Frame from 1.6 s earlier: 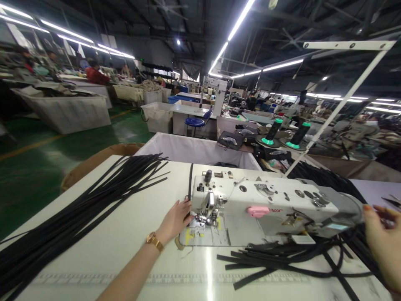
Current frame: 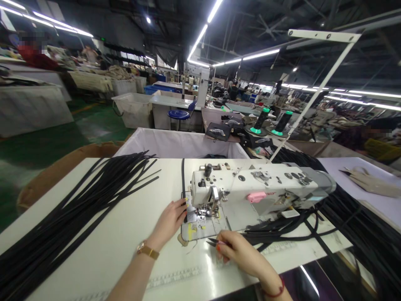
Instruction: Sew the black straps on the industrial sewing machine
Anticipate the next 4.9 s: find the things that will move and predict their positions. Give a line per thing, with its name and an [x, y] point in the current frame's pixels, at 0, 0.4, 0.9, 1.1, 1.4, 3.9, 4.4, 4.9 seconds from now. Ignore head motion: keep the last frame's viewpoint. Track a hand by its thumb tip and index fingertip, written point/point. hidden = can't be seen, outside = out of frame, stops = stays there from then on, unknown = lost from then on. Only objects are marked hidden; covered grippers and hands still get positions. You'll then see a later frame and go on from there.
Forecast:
black strap: [183, 177] [185, 178] [185, 180] [184, 180] [184, 214] [187, 172] hidden hidden
small thread snips: [213, 242] [277, 259] [232, 246] hidden hidden hidden hidden outside
left hand: [186, 211]/[190, 208] [186, 215]/[190, 212] [184, 218]/[190, 208] [184, 218]/[188, 210] [185, 220]/[187, 209] [197, 236]/[201, 225] [197, 235]/[201, 223] [197, 234]/[200, 221]
right hand: [221, 245]/[221, 252] [280, 265]/[279, 275] [238, 249]/[235, 253] [262, 254]/[256, 251] [308, 265]/[300, 262] unknown

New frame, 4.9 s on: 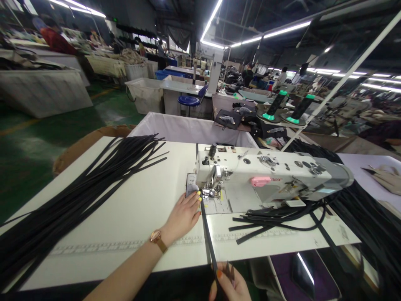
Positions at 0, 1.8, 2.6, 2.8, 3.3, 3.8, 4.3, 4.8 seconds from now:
black strap: hidden [175, 156] [156, 163] [157, 164] [161, 174] [160, 196] [166, 207] [164, 210]
black strap: [208, 238] hidden [203, 212] stops
small thread snips: [229, 272] hidden [177, 200] [177, 200] [182, 224] [188, 288] outside outside
left hand: [199, 211]/[203, 200] [177, 186]/[174, 189] [169, 191]/[169, 196] [170, 191]/[169, 197] [153, 219]/[160, 211] [162, 279]/[169, 273] outside outside

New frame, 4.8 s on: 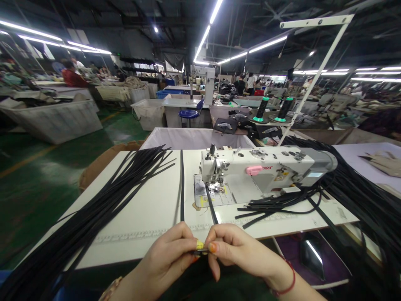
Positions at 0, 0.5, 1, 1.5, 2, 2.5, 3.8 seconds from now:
black strap: [182, 186] [178, 188] [176, 189] [175, 190] [174, 188] [182, 189] [186, 189]
small thread snips: [204, 252] [201, 254] [198, 257] [197, 257] [213, 249] [206, 240] [237, 223]
left hand: [191, 254]/[205, 249] [190, 257]/[204, 252] [188, 256]/[201, 256] [186, 256]/[196, 262] [187, 251]/[191, 234] [200, 243]/[209, 245] [205, 243]/[214, 239]
right hand: [210, 243]/[208, 255] [207, 247]/[206, 260] [203, 251]/[203, 261] [202, 255]/[206, 262] [216, 259]/[216, 243] [211, 247]/[209, 238] [239, 229]/[239, 218]

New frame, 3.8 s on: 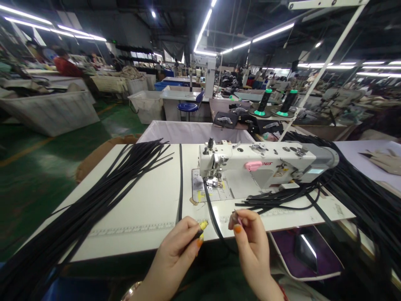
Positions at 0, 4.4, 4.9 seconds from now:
left hand: [200, 240]/[210, 237] [204, 197]/[208, 190] [203, 198]/[207, 190]

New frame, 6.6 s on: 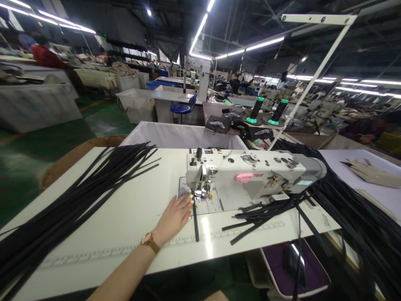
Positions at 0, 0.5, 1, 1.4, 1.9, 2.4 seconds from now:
black strap: [195, 222] [194, 208] [193, 196] [193, 194] [192, 191] [179, 163]
left hand: [189, 211]/[195, 202] [189, 210]/[194, 202] [189, 210]/[194, 201] [189, 208]/[195, 199] [191, 184]/[194, 184] [190, 188]/[188, 186]

